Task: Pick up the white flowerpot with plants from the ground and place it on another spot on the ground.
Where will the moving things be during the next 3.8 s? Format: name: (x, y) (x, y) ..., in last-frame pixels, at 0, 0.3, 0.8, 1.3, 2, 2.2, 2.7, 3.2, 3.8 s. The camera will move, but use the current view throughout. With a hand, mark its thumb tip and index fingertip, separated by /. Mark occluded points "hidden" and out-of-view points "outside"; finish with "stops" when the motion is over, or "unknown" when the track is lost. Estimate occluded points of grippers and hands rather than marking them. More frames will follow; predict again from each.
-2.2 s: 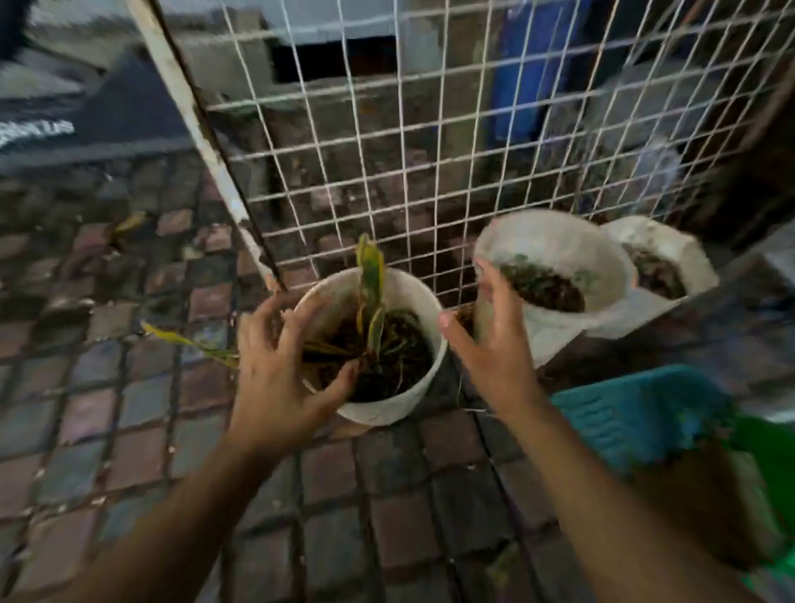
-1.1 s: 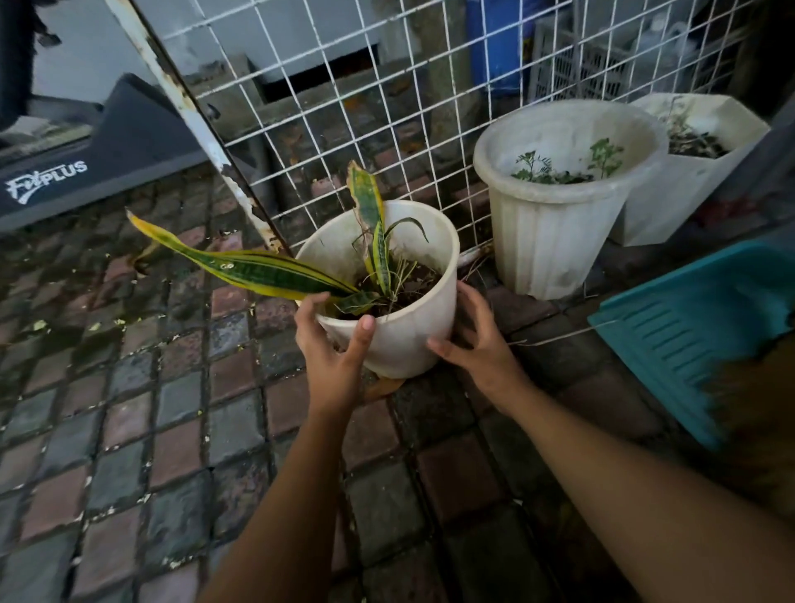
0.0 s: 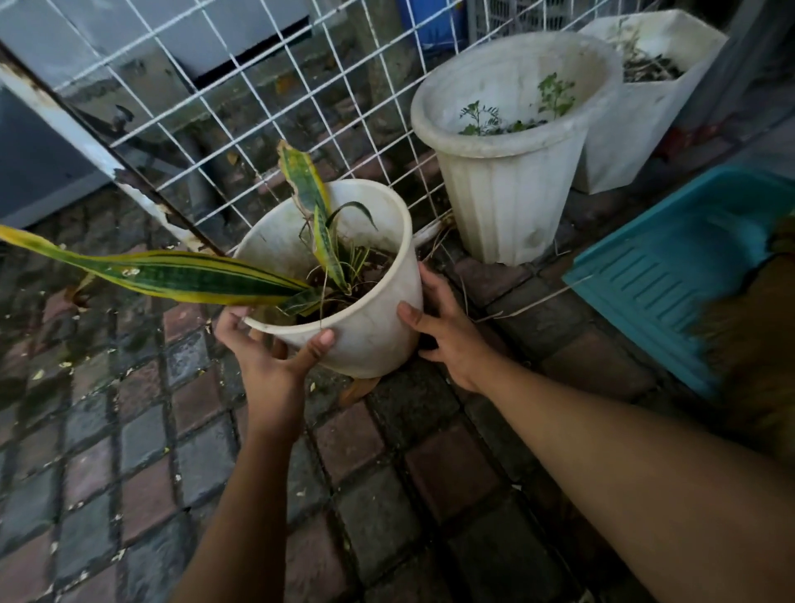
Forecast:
white pot with snake plant: (335, 283) (334, 265) (163, 72) hidden hidden hidden hidden hidden hidden
left hand: (329, 332)/(257, 308) (313, 318)/(241, 269) (88, 91)/outside unknown
right hand: (394, 305)/(410, 263) (384, 293)/(406, 244) (181, 63)/(301, 11) unknown

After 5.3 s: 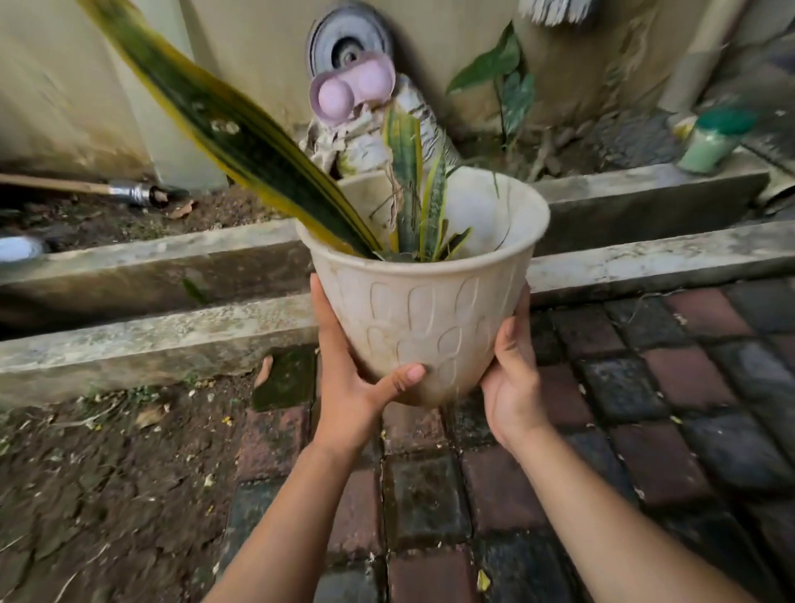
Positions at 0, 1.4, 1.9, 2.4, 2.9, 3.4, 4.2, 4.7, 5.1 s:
white pot with snake plant: (422, 286) (424, 321) (433, 325) (434, 326) (414, 327) (409, 329) (409, 331) (392, 259) (392, 259)
left hand: (431, 365)/(316, 273) (417, 408)/(364, 341) (402, 389)/(368, 342) (382, 349)/(340, 311) (330, 325)/(319, 289) (332, 332)/(321, 293) (351, 352)/(326, 322) (332, 363)/(305, 324) unknown
right hand: (488, 310)/(506, 275) (474, 390)/(497, 343) (482, 392)/(503, 347) (502, 319)/(487, 275) (466, 336)/(487, 289) (484, 319)/(482, 265) (466, 341)/(489, 290) (490, 320)/(490, 275) unknown

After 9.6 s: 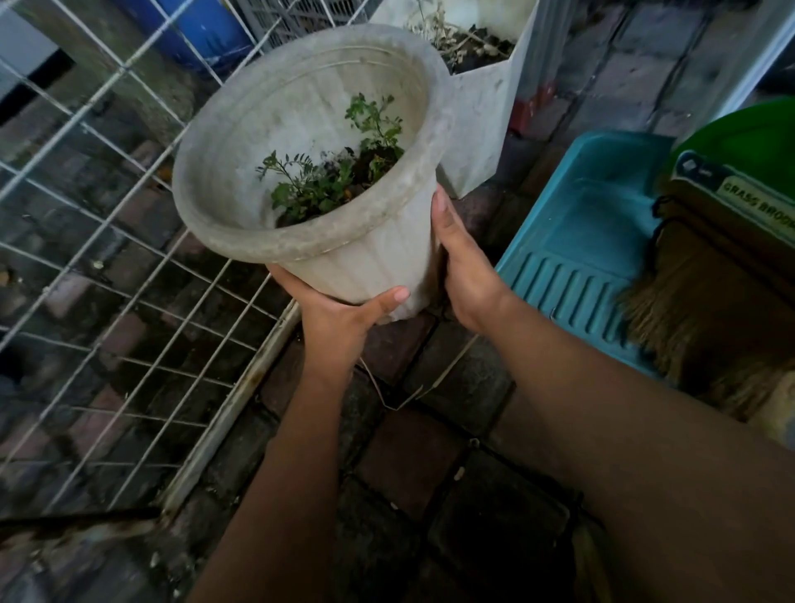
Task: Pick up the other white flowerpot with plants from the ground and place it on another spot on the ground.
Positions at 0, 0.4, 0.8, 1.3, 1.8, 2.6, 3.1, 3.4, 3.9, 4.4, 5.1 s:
ribbed white pot with small green sprouts: (325, 174) (286, 112) outside hidden hidden hidden hidden hidden hidden hidden hidden
left hand: (404, 287)/(281, 238) (386, 241)/(245, 185) (325, 86)/(93, 17) unknown
right hand: (425, 190)/(416, 174) (409, 128)/(406, 98) outside unknown

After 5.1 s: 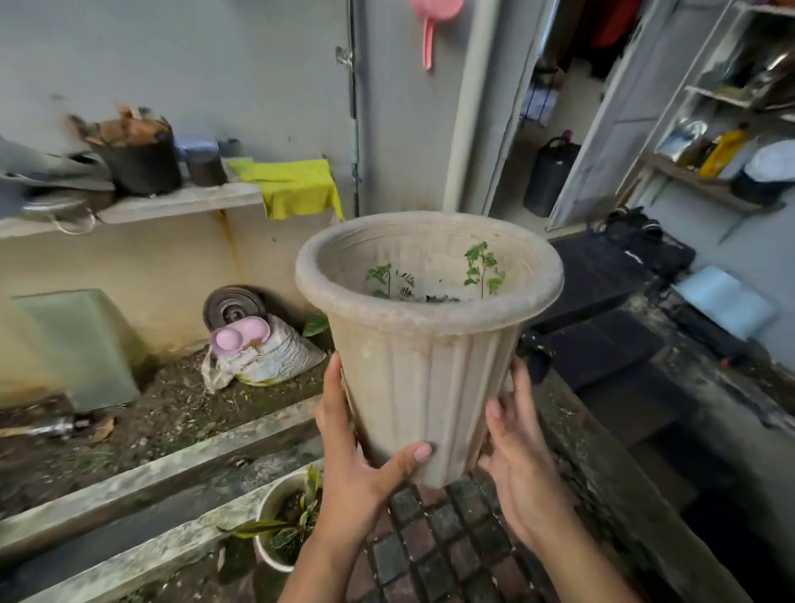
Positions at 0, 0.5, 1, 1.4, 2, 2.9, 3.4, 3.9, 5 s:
ribbed white pot with small green sprouts: (426, 346) (392, 416) (405, 465) (408, 462) (401, 460) (404, 478) stops
left hand: (445, 461)/(338, 351) (403, 460)/(354, 414) (411, 496)/(371, 461) (409, 489)/(376, 456) (398, 500)/(372, 472) (365, 462)/(364, 437) (365, 469)/(358, 446) stops
right hand: (481, 422)/(513, 350) (416, 434)/(433, 409) (420, 482)/(427, 460) (408, 483)/(427, 453) (407, 495)/(421, 470) (425, 462)/(433, 437) (425, 458)/(424, 436) (425, 450)/(421, 439) (428, 446)/(429, 427)

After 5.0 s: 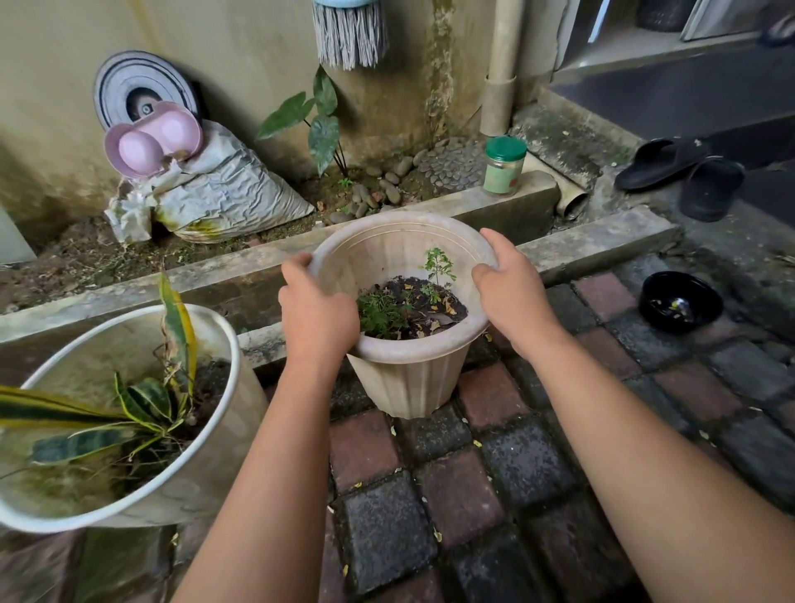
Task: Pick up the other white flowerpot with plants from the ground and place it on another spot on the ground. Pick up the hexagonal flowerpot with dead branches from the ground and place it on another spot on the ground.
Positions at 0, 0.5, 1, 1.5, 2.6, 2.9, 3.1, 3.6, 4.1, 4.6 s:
ribbed white pot with small green sprouts: (406, 313) (409, 179) (409, 179) hidden hidden hidden hidden hidden hidden hidden
left hand: (328, 302)/(309, 256) (396, 213)/(362, 111) unknown
right hand: (481, 264)/(484, 228) (527, 204)/(518, 154) unknown

